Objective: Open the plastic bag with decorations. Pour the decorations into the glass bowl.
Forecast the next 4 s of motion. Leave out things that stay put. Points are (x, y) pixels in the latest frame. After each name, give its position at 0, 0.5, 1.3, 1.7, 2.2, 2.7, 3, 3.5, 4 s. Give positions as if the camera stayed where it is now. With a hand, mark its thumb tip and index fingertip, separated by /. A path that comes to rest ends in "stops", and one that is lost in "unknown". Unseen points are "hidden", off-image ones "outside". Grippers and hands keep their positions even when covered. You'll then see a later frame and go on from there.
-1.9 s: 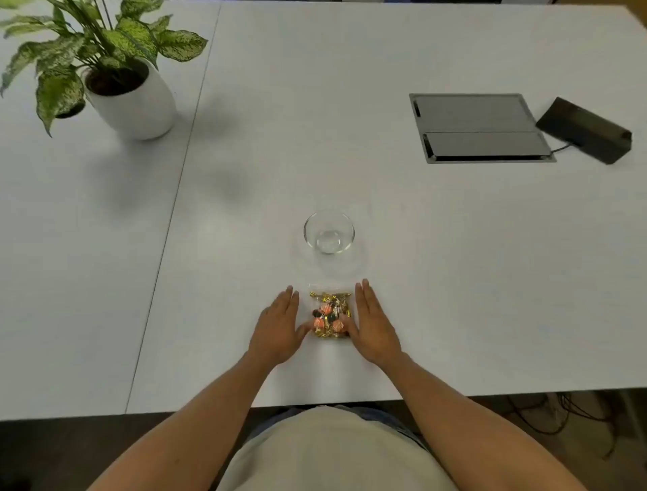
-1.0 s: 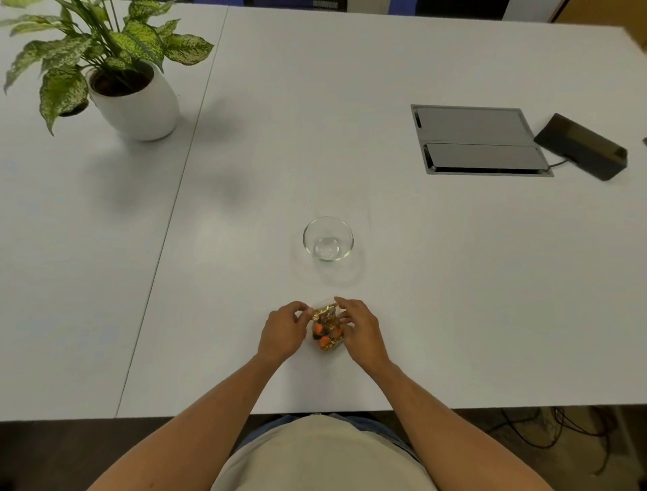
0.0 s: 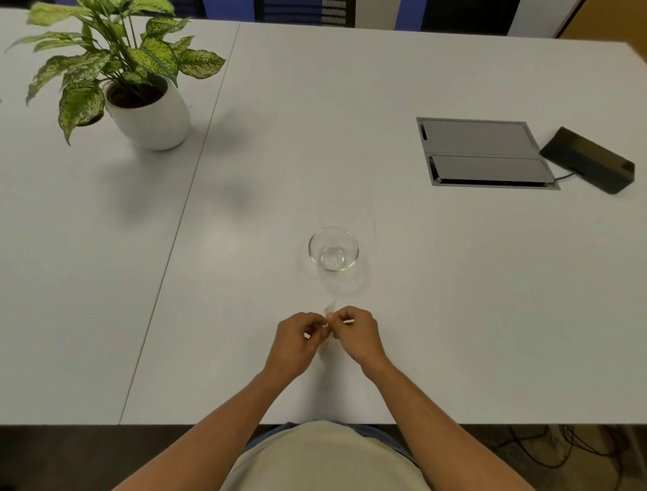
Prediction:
clear plastic zip bag: (328, 326) (324, 328) (322, 328) (334, 319) (369, 301) (370, 275) (369, 255) (354, 252) (347, 243)
gold and orange decorations: (326, 340) (322, 331) (322, 326) (329, 320) (368, 304) (370, 285) (370, 264) (351, 260) (334, 260)
left hand: (321, 329)/(327, 324) (322, 327)/(324, 331) (303, 316)/(299, 323) (322, 305)/(319, 308) (347, 283)/(347, 287) (312, 260)/(303, 249) (321, 252)/(311, 239) (316, 260)/(315, 245) (319, 264)/(315, 247)
right hand: (330, 312)/(330, 323) (330, 322)/(328, 330) (344, 324)/(348, 331) (352, 311)/(348, 322) (376, 304)/(362, 297) (388, 272)/(380, 272) (386, 250)/(382, 251) (364, 241)/(370, 239) (342, 239)/(353, 229)

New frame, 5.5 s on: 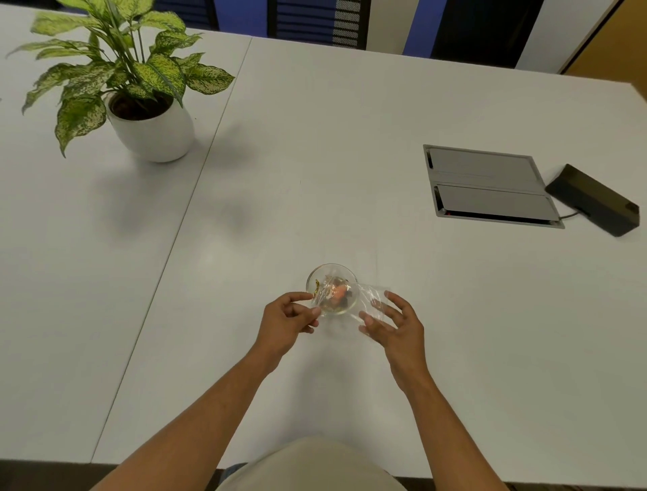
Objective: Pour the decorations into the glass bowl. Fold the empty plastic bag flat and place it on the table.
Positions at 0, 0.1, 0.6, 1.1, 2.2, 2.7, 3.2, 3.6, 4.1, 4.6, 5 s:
clear plastic zip bag: (349, 301) (347, 305) (332, 336) (323, 355) (327, 356) (327, 360) (323, 363) (320, 363) (319, 369) (317, 376) (316, 383)
left hand: (319, 311)/(314, 298) (317, 313)/(314, 301) (308, 315)/(305, 309) (298, 321)/(301, 328) (305, 348)/(304, 348) (300, 341)/(307, 345) (306, 340)/(311, 345) (307, 341)/(312, 343) (307, 343)/(315, 346) (313, 341)/(317, 343) (318, 348)/(323, 349)
right hand: (364, 320)/(383, 293) (363, 328)/(382, 301) (369, 325)/(362, 326) (357, 340)/(351, 339) (354, 334)/(348, 336) (352, 338)/(345, 337) (335, 342)/(332, 341) (334, 340)/(329, 341) (328, 345)/(324, 344) (326, 346)/(322, 346) (323, 350)/(318, 351)

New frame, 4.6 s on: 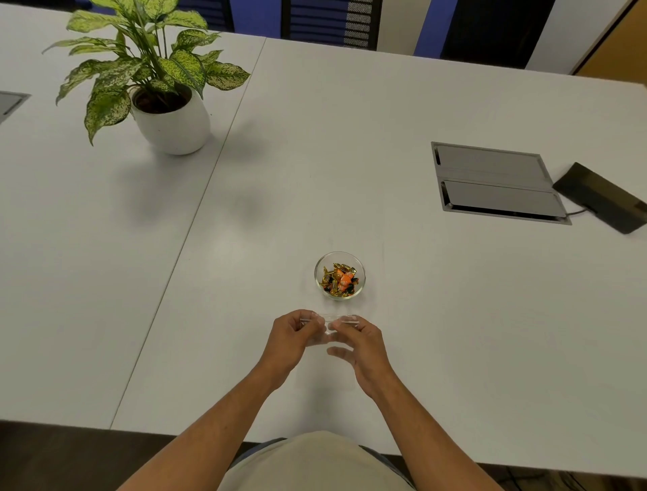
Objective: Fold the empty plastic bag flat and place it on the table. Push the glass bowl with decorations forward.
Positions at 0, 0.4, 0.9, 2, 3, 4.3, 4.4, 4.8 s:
clear plastic zip bag: (325, 349) (324, 355) (325, 357) (323, 355) (333, 357) (335, 329) hidden hidden
gold and orange decorations: (340, 279) (340, 279) (340, 279) (340, 279) (340, 279) (346, 217) (348, 200) (349, 156)
small glass bowl: (340, 275) (340, 275) (340, 275) (340, 275) (340, 275) (346, 214) (347, 198) (349, 154)
left hand: (321, 319)/(325, 322) (326, 325)/(330, 326) (323, 327)/(328, 330) (306, 330)/(309, 334) (304, 325)/(300, 319) (331, 223)/(325, 208) (332, 206)/(327, 192) (336, 161)/(330, 150)
right hand: (333, 324)/(329, 324) (330, 327)/(325, 328) (328, 331)/(325, 332) (344, 334)/(334, 337) (360, 329)/(366, 319) (361, 227)/(368, 219) (362, 211)/(368, 203) (363, 166)/(366, 160)

